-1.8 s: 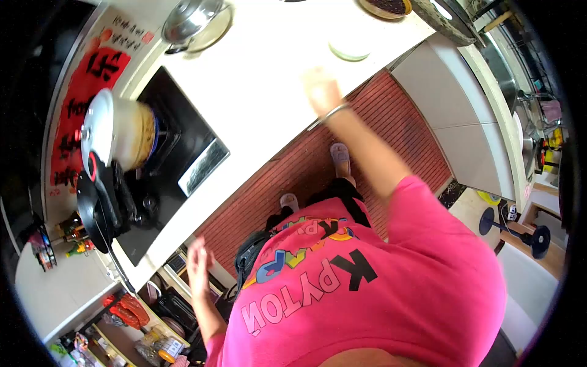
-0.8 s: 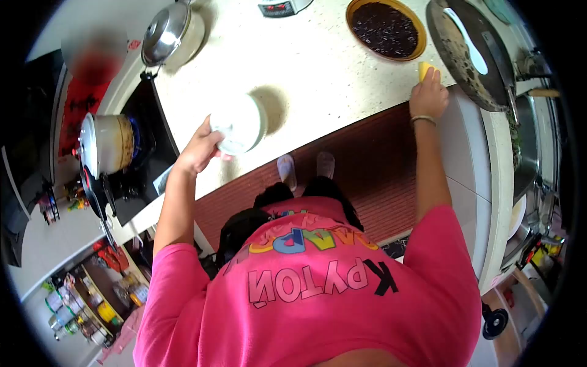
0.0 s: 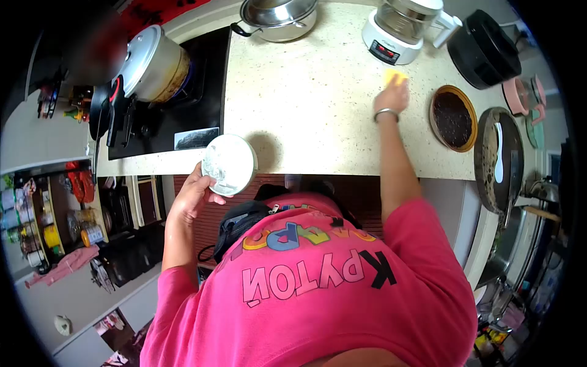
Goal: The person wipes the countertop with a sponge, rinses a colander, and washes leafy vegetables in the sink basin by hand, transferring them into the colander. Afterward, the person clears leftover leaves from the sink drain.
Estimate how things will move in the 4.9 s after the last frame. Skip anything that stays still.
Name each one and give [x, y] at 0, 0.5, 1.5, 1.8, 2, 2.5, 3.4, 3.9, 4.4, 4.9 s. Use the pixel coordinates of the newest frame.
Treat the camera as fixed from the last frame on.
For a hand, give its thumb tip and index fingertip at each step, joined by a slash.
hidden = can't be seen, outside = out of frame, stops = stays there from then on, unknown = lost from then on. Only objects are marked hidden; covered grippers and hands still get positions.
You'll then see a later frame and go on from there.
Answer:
small white bowl: [229, 165] [221, 165] [229, 111] [289, 91] [309, 89] stops
yellow sponge: [394, 78] [333, 35] [267, 136] [347, 140] [423, 155] [340, 136] [364, 165] [473, 289] [516, 199] [515, 183]
left hand: [213, 180]/[216, 159] [205, 177]/[209, 158] [210, 122]/[215, 111] [269, 98]/[270, 93] [295, 98]/[298, 99] [260, 172]/[268, 179] [215, 193]/[219, 192] [448, 266]/[449, 256] [517, 212]/[514, 207] [521, 201]/[527, 175]
right hand: [389, 92]/[397, 74] [335, 45]/[334, 27] [270, 126]/[260, 133] [349, 151]/[342, 134] [419, 162]/[428, 147] [331, 153]/[336, 130] [362, 177]/[359, 172] [475, 301]/[480, 289] [482, 299]/[484, 292] [457, 312]/[457, 320]

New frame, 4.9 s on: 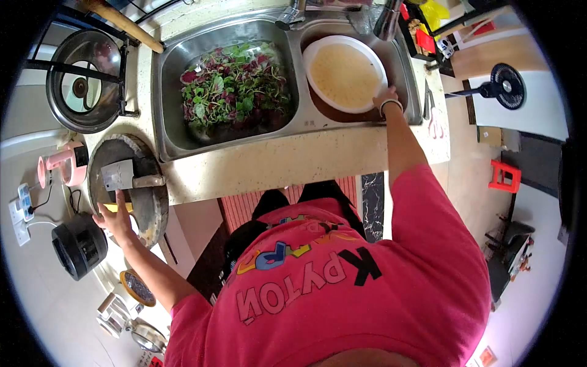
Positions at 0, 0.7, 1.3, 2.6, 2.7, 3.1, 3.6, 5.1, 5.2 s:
white and pink colander: [345, 74] [366, 70] [369, 73] [393, 72] [396, 70] [400, 53] [378, 62] [377, 78] [365, 72]
chrome faucet spout: [387, 20] [387, 20] [388, 3] [235, 23] stops
left hand: [119, 191]/[97, 202] [234, 156]/[215, 142] [420, 38]/[382, 7] [293, 47]/[306, 28] [301, 47]/[311, 21] [370, 76]/[353, 72] [392, 95]/[396, 87] [339, 84]/[321, 87] [314, 85]/[300, 88]
right hand: [372, 96]/[389, 84] [386, 59]/[399, 52] [381, 70]/[398, 50] [408, 80]/[420, 60] [410, 75]/[420, 57] [429, 63]/[441, 50] [393, 101]/[397, 82] [403, 84]/[401, 80] [390, 85]/[391, 85]

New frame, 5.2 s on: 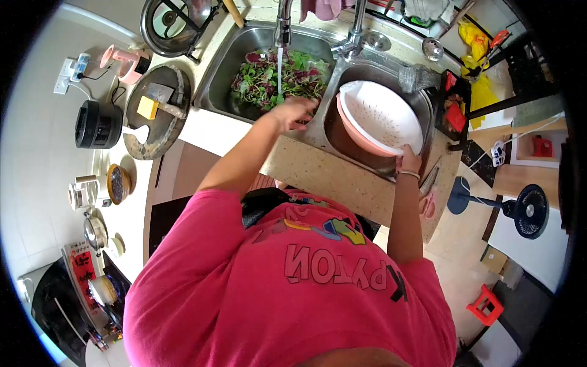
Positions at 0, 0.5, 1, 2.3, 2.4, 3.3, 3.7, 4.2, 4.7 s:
white and pink colander: [380, 118] [384, 120] [384, 120] [382, 136] [379, 134] [380, 132] stops
chrome faucet spout: [283, 31] [293, 10] [380, 73] stops
left hand: [319, 103]/[314, 103] [305, 21]/[301, 13] [345, 54]/[362, 56] [356, 110]/[347, 98] [357, 108]/[355, 109] [371, 111]/[372, 98] [371, 95]/[381, 99] [370, 101]/[362, 81] [372, 97]/[374, 90]
right hand: [401, 143]/[404, 145] [375, 143]/[376, 135] [374, 81]/[367, 76] [376, 133]/[371, 122] [372, 131]/[366, 119] [347, 136]/[352, 128] [373, 104]/[364, 99] [377, 98]/[363, 89] [373, 97]/[364, 91]

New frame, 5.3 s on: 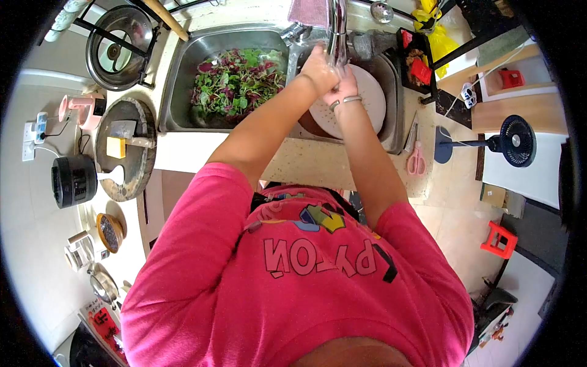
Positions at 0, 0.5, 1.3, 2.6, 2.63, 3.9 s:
white and pink colander: [352, 102] [344, 99] [326, 101] [409, 60] [408, 60] [341, 89]
chrome faucet spout: [338, 46] [338, 46] [226, 28] stops
left hand: [334, 75]/[336, 67] [347, 82]/[354, 87] [245, 106]/[238, 97] [243, 113]/[239, 114] [243, 113]/[239, 114] [231, 118]/[224, 102]
right hand: [345, 59]/[326, 55] [342, 67]/[338, 68] [248, 16]/[240, 6] [437, 92]/[436, 81] [442, 91]/[438, 78] [306, 113]/[309, 102]

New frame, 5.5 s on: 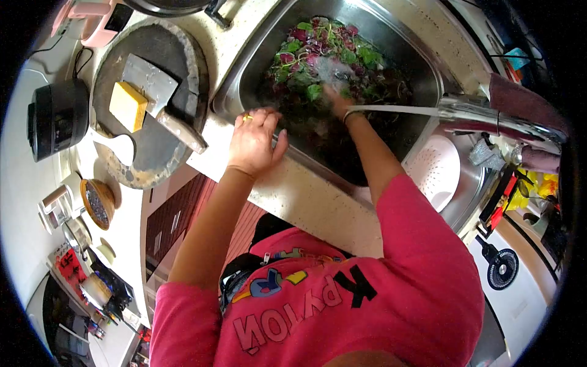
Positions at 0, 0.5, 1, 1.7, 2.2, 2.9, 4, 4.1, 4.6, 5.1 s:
green and purple leafy vegetables: [332, 69] [328, 82] [328, 63] [321, 92] [333, 68] [324, 87] [332, 71] [328, 71] [331, 80] [323, 68]
right hand: [322, 100]/[324, 89] [342, 84]/[344, 85] [293, 90]/[295, 54] [329, 83]/[321, 78] [329, 99]/[355, 74] [329, 88]/[334, 85] [331, 102]/[336, 94] [341, 91]/[347, 86] [361, 143]/[370, 132] [313, 120]/[318, 90]

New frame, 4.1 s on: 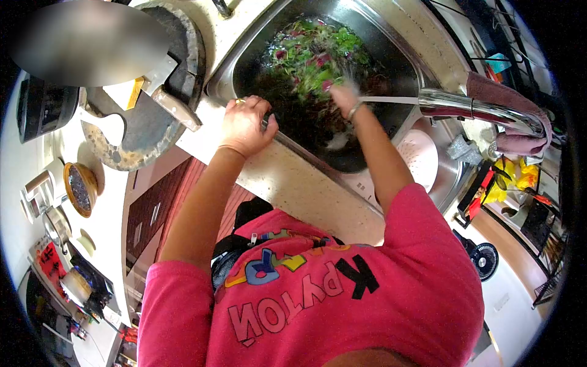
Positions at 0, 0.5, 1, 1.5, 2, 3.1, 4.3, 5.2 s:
green and purple leafy vegetables: [317, 64] [320, 72] [311, 62] [313, 65] [308, 65] [320, 71] [318, 80] [313, 75]
right hand: [328, 83]/[333, 79] [345, 132]/[353, 122] [299, 110]/[305, 82] [353, 98]/[356, 86] [293, 103]/[285, 74] [324, 124]/[320, 106] [341, 96]/[359, 67] [346, 75]/[346, 46]

